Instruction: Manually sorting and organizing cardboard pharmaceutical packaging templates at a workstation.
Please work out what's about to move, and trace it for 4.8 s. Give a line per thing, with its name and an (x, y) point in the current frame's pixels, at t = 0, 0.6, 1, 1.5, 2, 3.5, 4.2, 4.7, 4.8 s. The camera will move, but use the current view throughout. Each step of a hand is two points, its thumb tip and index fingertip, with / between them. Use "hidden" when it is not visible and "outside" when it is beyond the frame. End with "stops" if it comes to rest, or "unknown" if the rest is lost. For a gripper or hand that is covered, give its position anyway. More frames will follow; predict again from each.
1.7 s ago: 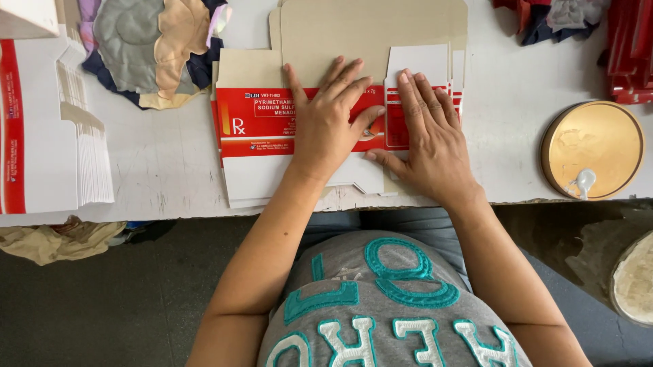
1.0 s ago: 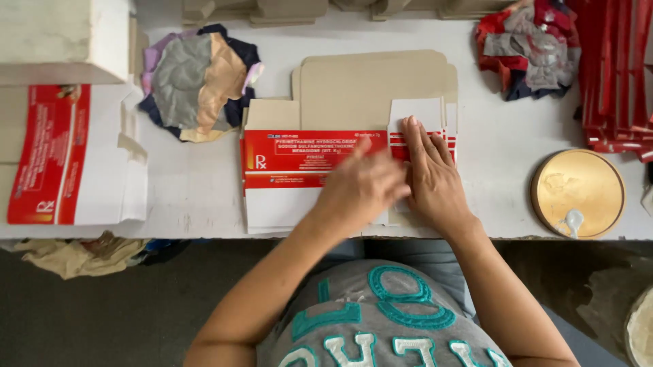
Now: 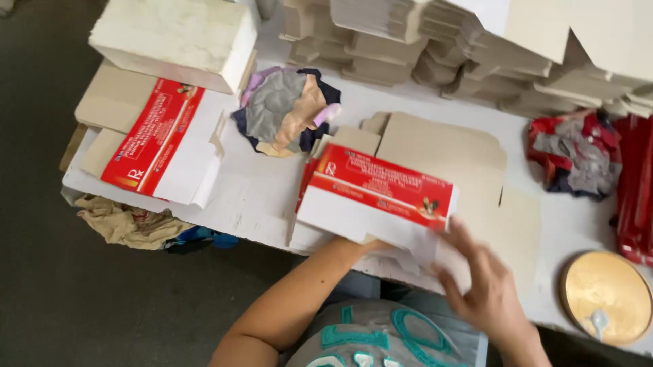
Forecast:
left hand: (414, 226)/(410, 183) (310, 163)/(316, 152) (347, 195)/(339, 169) (350, 202)/(345, 168) (408, 189)/(401, 181) (417, 194)/(411, 187) (414, 191)/(407, 183) stops
right hand: (435, 270)/(446, 220) (405, 236)/(436, 182) (402, 246)/(437, 181) (401, 249)/(435, 181) (411, 229)/(437, 188) (565, 320)/(597, 306) (423, 239)/(439, 201) (410, 224)/(426, 191) (411, 233)/(425, 200)

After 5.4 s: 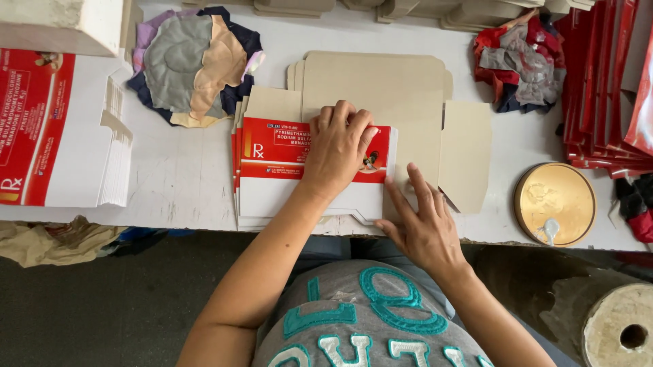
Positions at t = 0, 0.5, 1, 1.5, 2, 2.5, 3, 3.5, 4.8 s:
grey, peach and purple cloth pad: (194, 67) (194, 67) (194, 67) (194, 67) (194, 67) (194, 67) (197, 49) (330, 159) (204, 65)
red and white carton template: (365, 141) (366, 141) (349, 140) (349, 138) (350, 136) (350, 137) (358, 134) (358, 134) (353, 140)
left hand: (376, 130)/(368, 123) (371, 131)/(366, 125) (372, 139)/(365, 132) (378, 147)/(364, 133) (384, 155)/(365, 131) (381, 156)/(366, 131) (209, 46)/(206, 28) (374, 162)/(376, 137) (397, 186)/(394, 132)
right hand: (377, 223)/(390, 183) (436, 191)/(470, 158) (400, 165)/(426, 124) (378, 170)/(409, 121) (360, 199)/(407, 118) (372, 176)/(402, 119) (401, 157)/(413, 116) (404, 161)/(411, 120) (368, 199)/(410, 114)

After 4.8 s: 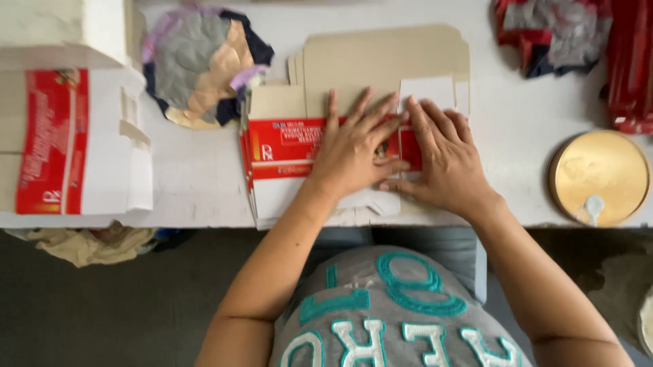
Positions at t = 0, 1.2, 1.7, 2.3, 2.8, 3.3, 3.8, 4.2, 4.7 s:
red and white carton template: hidden (363, 110) (373, 121) (373, 129) (377, 125) (378, 124) (380, 120) (378, 122) (378, 126)
left hand: (409, 172)/(404, 116) (272, 93)/(271, 59) (306, 125)/(291, 95) (387, 126)/(384, 102) (393, 126)/(383, 102) (402, 125)/(389, 102) (397, 124)/(388, 100) stops
right hand: (379, 187)/(417, 95) (388, 153)/(414, 89) (380, 181)/(414, 99) (434, 183)/(470, 139) (563, 218)/(600, 200) (544, 199)/(570, 192) (422, 130)/(410, 105) (425, 165)/(410, 137) (427, 188)/(411, 164)

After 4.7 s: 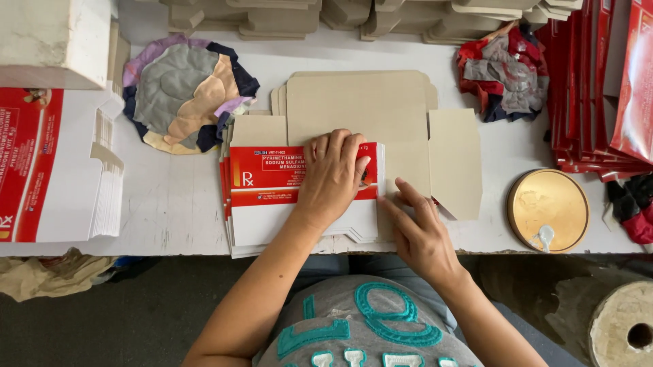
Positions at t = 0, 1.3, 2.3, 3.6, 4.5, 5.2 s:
grey, peach and purple cloth pad: (189, 94) (189, 94) (189, 94) (317, 155) (259, 137) (169, 97)
red and white carton template: (353, 159) (347, 159) (334, 157) (334, 156) (334, 156) (341, 153)
left hand: (368, 158)/(361, 138) (363, 160)/(355, 140) (364, 162)/(358, 141) (334, 162)/(352, 130) (270, 161)/(285, 127) (291, 155)/(283, 123)
right hand: (399, 219)/(384, 195) (425, 159)/(431, 134) (365, 180)/(391, 127) (385, 168)/(394, 126) (391, 167)/(395, 126) (358, 204)/(397, 129)

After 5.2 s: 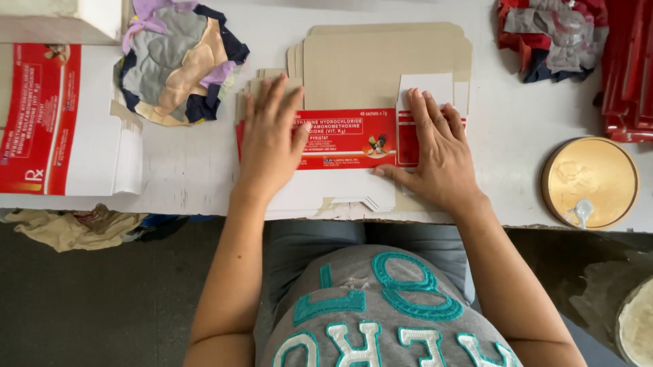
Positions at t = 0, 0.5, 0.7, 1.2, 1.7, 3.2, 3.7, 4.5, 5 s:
left hand: (307, 124)/(299, 88) (406, 172)/(400, 107) (406, 168)/(399, 105) (379, 135)/(369, 83) (249, 95)/(248, 70) (386, 111)/(384, 91) (389, 112)/(386, 92) (392, 113)/(385, 100) (389, 114)/(383, 101)
right hand: (375, 175)/(420, 94) (398, 84)/outside outside (405, 214)/(417, 166) (383, 153)/(411, 88) (405, 169)/(443, 106) (548, 215)/(584, 197) (395, 146)/(406, 107) (394, 166)/(401, 126)

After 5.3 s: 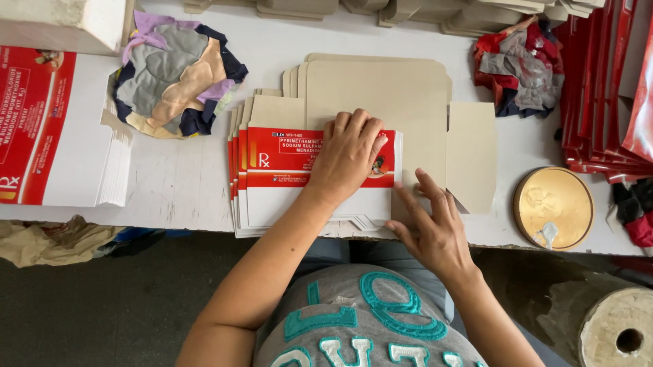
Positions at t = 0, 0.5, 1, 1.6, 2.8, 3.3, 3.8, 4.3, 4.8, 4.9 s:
grey, peach and purple cloth pad: (178, 75) (178, 75) (178, 75) (178, 75) (178, 75) (319, 145) (334, 177) (336, 169) (332, 172) (333, 180)
red and white carton template: (371, 146) (368, 144) (349, 143) stops
left hand: (385, 139)/(378, 127) (380, 137)/(375, 127) (376, 142)/(376, 133) (383, 146)/(377, 132) (341, 119)/(341, 89) (357, 142)/(374, 123) (388, 180)/(384, 169) (380, 169)/(388, 135) (390, 192)/(388, 180) (390, 201)/(388, 190)
right hand: (386, 225)/(398, 185) (482, 178)/(519, 145) (420, 165)/(433, 124) (375, 193)/(414, 119) (405, 162)/(416, 119) stops

